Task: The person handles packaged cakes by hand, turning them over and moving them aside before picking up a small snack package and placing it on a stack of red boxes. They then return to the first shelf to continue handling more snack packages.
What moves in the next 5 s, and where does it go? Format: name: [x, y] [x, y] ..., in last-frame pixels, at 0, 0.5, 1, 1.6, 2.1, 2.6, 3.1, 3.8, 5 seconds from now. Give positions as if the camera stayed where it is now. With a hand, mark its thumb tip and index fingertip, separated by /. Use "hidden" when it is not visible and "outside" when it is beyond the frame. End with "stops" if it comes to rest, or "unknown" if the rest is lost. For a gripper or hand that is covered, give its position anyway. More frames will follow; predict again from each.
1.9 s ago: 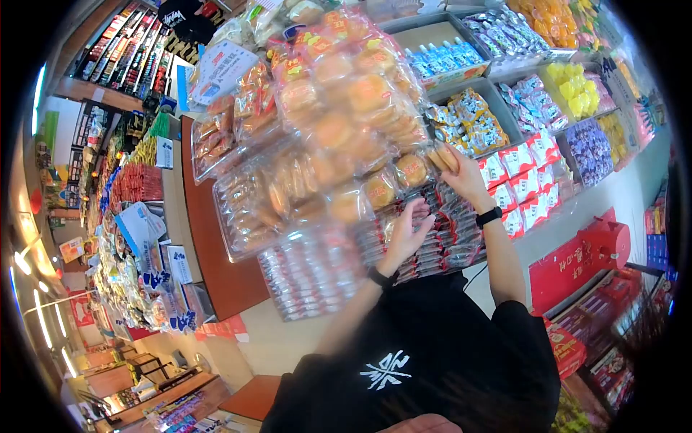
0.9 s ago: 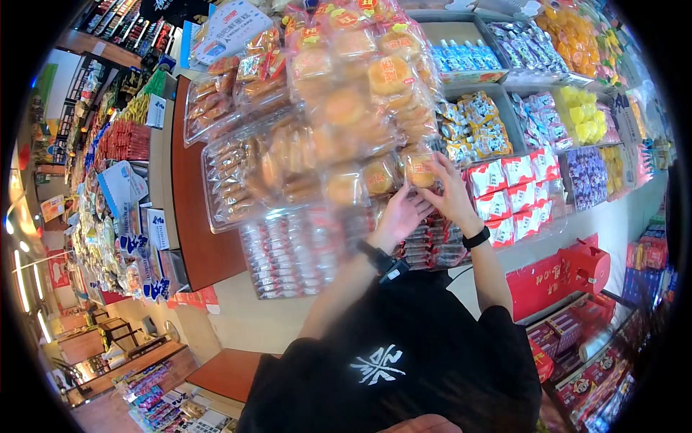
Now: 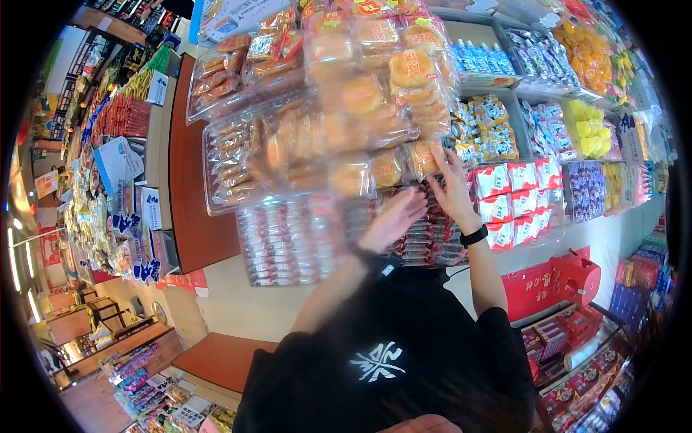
wrapped round golden cake: [351, 178] [352, 179] [361, 183] [391, 187] [388, 178] [388, 170] [390, 169] [390, 169] [385, 162]
left hand: [407, 188]/[414, 188] [358, 189]/[381, 191] [358, 192]/[369, 191] [389, 190]/[397, 188] [383, 185]/[393, 183] [385, 173]/[400, 176] [383, 209]/[397, 210] [275, 175]/[266, 169] [380, 178]/[394, 183]
right hand: [433, 177]/[435, 149] [428, 183]/[442, 145] [414, 178]/[428, 145] [417, 167]/[428, 144] [422, 172]/[432, 146] [408, 188]/[409, 166] [411, 187]/[406, 161] [404, 190]/[402, 165] [398, 181]/[391, 154]

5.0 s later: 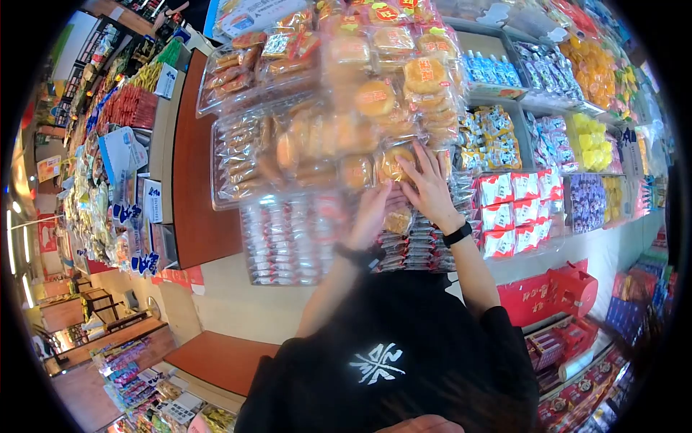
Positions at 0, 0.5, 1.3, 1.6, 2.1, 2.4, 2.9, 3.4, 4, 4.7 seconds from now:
bunch of clear-wrapped cakes: [310, 136] [310, 136] [310, 132] [310, 131] [319, 127] [314, 132] [307, 137] [311, 156] [316, 170] [317, 175]
left hand: [389, 181]/[401, 187] [383, 186]/[399, 192] [288, 149]/[281, 137] [289, 142]/[276, 133] [295, 138]/[291, 128] [296, 145]/[290, 130] [294, 158]/[288, 137] [310, 187]/[296, 140] [325, 212]/[292, 160] [302, 163]/[303, 146]
right hand: [406, 184]/[401, 158] [404, 193]/[406, 158] [331, 174]/[342, 134] [322, 161]/[337, 121] [314, 159]/[333, 124] [307, 168]/[330, 127] [306, 170]/[321, 134] [316, 190]/[338, 140] [323, 200]/[335, 156] [317, 209]/[334, 155]

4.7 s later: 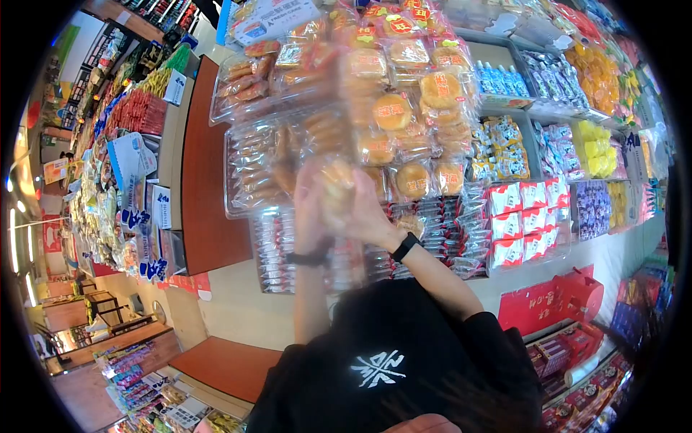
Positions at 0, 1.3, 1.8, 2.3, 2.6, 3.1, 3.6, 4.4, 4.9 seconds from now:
bunch of clear-wrapped cakes: [333, 186] [382, 194] [400, 74] [398, 79] [393, 81] [404, 80] stops
left hand: [321, 175]/[321, 158] [377, 214]/[378, 170] [381, 62]/[404, 69] [392, 71]/[405, 75] [377, 75]/[399, 84] [396, 72]/[422, 79] [390, 75]/[415, 81] [396, 69]/[417, 75] [381, 71]/[401, 74]
right hand: [333, 219]/[351, 167] [382, 230]/[405, 152] [402, 82]/[393, 84] [399, 97]/[399, 66] [397, 99]/[416, 65] [427, 89]/[429, 66] [432, 83]/[443, 60] [488, 109]/[458, 113] [482, 107]/[452, 107]

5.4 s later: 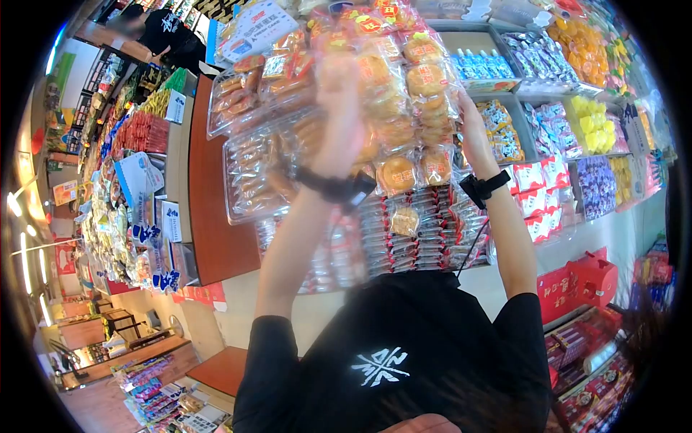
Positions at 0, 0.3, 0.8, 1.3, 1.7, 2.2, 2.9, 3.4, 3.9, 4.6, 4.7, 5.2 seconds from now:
bunch of clear-wrapped cakes: [365, 74] [353, 77] [342, 83] [305, 124] [320, 133] [341, 134] [342, 130] stops
left hand: [349, 69]/[349, 65] [356, 76]/[357, 72] [340, 87]/[346, 80] [298, 137]/[312, 124] [334, 134]/[310, 131] [347, 138]/[332, 123] [327, 130]/[330, 119] [338, 119]/[321, 123] [298, 166]/[297, 155] [362, 291]/[353, 273] [363, 296]/[353, 272] [376, 329]/[379, 313]
right hand: [463, 91]/[451, 90] [439, 110]/[470, 76] [395, 115]/[399, 83] [397, 111]/[398, 90] [396, 109]/[396, 85] [395, 108]/[393, 89] [360, 143]/[352, 127] [371, 155]/[367, 117] [448, 245]/[464, 214] [413, 311]/[418, 301] [433, 304]/[445, 296] [430, 326]/[447, 322]

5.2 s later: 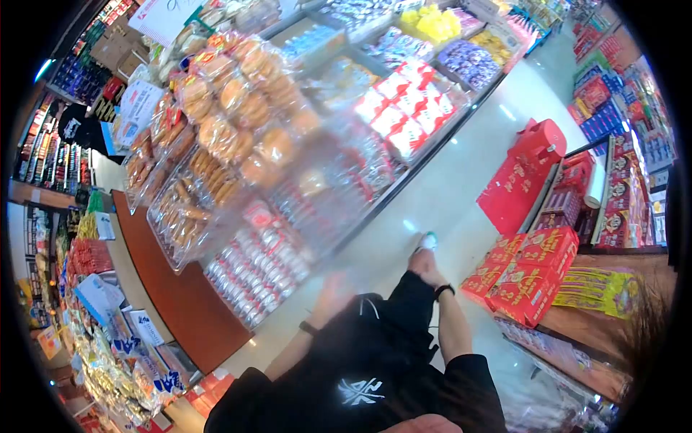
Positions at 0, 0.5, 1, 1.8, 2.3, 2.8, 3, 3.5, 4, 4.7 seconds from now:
left hand: [355, 291]/[346, 275] [355, 279]/[362, 290] [381, 282]/[379, 293] [441, 220]/[436, 234] [482, 174]/[479, 178] [535, 137]/[534, 140] [535, 128]/[536, 130] [515, 88]/[515, 89] [501, 77]/[498, 78] [487, 68]/[485, 71]
right hand: [414, 269]/[428, 257] [448, 271]/[450, 267] [463, 262]/[462, 262] [514, 218]/[516, 215] [534, 166]/[534, 163] [557, 137]/[555, 136] [553, 134]/[551, 134] [529, 111]/[527, 110] [519, 87]/[517, 85] [509, 71]/[505, 70]

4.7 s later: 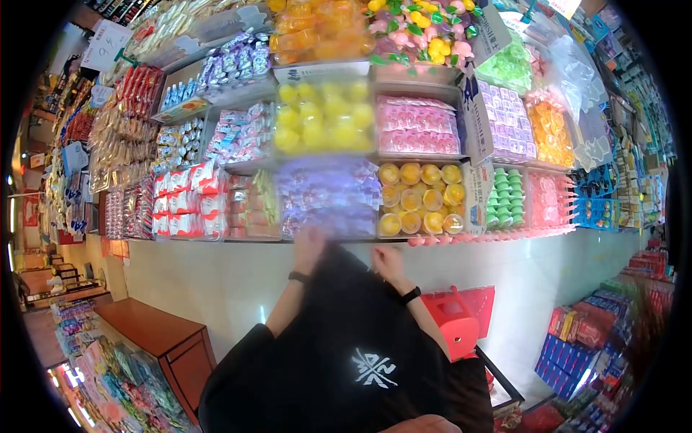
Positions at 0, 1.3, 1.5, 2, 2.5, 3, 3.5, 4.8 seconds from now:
small green and brown snack packet: hidden hidden hidden [257, 220] [259, 221] [257, 219] [304, 246] [338, 399]
left hand: [322, 226]/[317, 226] [267, 216]/[263, 212] [253, 218]/[246, 209] [254, 225]/[249, 210] [254, 222]/[249, 212] [252, 222]/[247, 213] [295, 245]/[300, 238] [334, 391]/[338, 387]
right hand: [375, 252]/[374, 246] [296, 218]/[301, 206] [274, 234]/[272, 223] [265, 226]/[274, 210] [263, 221]/[269, 213] [263, 222]/[267, 218] [303, 250]/[304, 255] [335, 409]/[337, 405]

